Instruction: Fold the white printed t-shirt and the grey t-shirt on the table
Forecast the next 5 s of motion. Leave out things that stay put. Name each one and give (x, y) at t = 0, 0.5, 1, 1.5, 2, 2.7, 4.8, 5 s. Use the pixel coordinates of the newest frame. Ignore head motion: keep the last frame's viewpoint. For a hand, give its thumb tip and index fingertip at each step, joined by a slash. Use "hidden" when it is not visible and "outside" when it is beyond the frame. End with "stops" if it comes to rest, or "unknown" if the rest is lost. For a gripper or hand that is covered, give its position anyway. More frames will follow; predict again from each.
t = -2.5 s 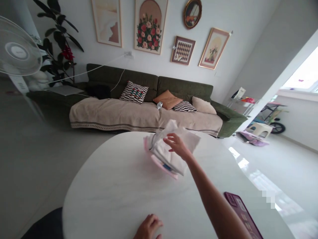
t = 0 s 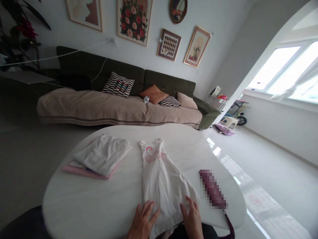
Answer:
white t-shirt with pink print: (164, 186) (157, 182) (158, 180) (172, 171) (161, 180) (154, 171) (187, 156) (195, 158)
left hand: outside/(159, 212) (130, 196)/(134, 191) (136, 163)/(142, 157) (136, 186)/(151, 172) (149, 210)/(161, 191) (159, 185)/(163, 185) (129, 96)/(128, 94) (118, 92)/(121, 85)
right hand: (181, 199)/(181, 197) (181, 187)/(178, 185) (195, 150)/(194, 146) (205, 186)/(207, 184) (176, 193)/(175, 193) (154, 207)/(153, 201) unknown

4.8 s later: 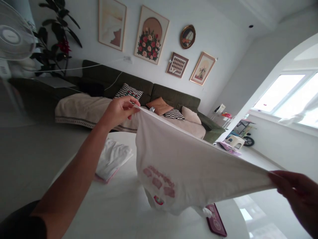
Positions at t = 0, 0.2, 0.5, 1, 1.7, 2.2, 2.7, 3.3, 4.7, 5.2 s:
white t-shirt with pink print: (184, 166) (190, 167) (194, 173) (185, 136) (159, 193) (159, 187) (162, 180) (164, 180) (160, 178) (160, 178)
left hand: (140, 109)/(140, 107) (135, 106)/(137, 101) (130, 105)/(132, 101) (146, 95)/(147, 94) (124, 218)/(127, 224) (145, 191)/(146, 180) (151, 181)/(154, 170) (151, 182)/(154, 170) (151, 185)/(153, 172) (153, 183)/(154, 170)

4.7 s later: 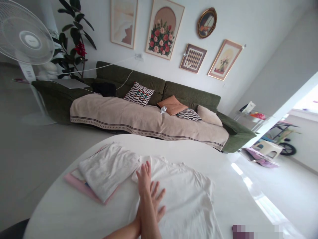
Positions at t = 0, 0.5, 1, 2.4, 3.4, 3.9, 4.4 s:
white t-shirt with pink print: (176, 199) (176, 199) (176, 199) outside (189, 225) outside outside
left hand: (162, 210)/(165, 190) (164, 209)/(166, 190) (156, 189)/(156, 181) outside outside (90, 166)/(96, 167) outside/(195, 231)
right hand: (136, 166)/(138, 161) (169, 202)/(160, 182) outside outside outside unknown

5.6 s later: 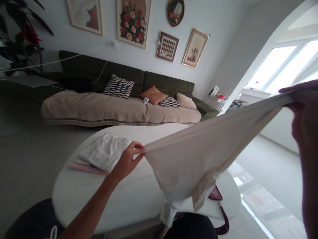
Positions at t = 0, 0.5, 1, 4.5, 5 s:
white t-shirt with pink print: (199, 156) (215, 141) (186, 169) (170, 172) (169, 175)
left hand: (146, 154)/(147, 155) (140, 119)/(141, 117) (135, 103)/(134, 100) (155, 147)/(156, 143) (152, 165)/(154, 157)

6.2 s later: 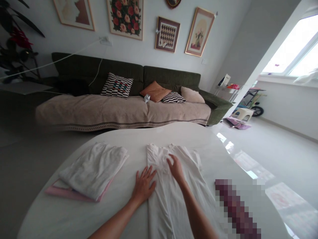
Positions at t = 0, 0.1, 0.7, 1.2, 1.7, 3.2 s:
white t-shirt with pink print: (175, 193) (177, 192) (179, 189) (180, 188) (170, 191) (171, 204)
left hand: (154, 182)/(157, 171) (153, 182)/(157, 171) (153, 182)/(157, 170) (154, 183)/(157, 171) (154, 183)/(157, 171) outside
right hand: (169, 160)/(171, 156) (186, 156)/(189, 154) (197, 154)/(198, 155) (197, 154)/(199, 155) (163, 160)/(165, 158) outside

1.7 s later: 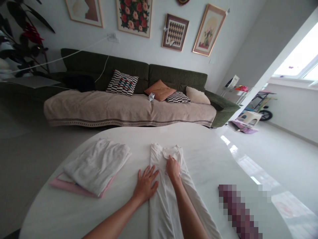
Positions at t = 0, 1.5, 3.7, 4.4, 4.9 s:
white t-shirt with pink print: (171, 193) (173, 206) (173, 203) (169, 223) (167, 211)
left hand: (156, 183)/(159, 172) outside outside/(175, 225) outside (158, 179)/(159, 182)
right hand: (165, 161)/(168, 158) outside outside/(182, 238) outside (182, 182)/(181, 180)

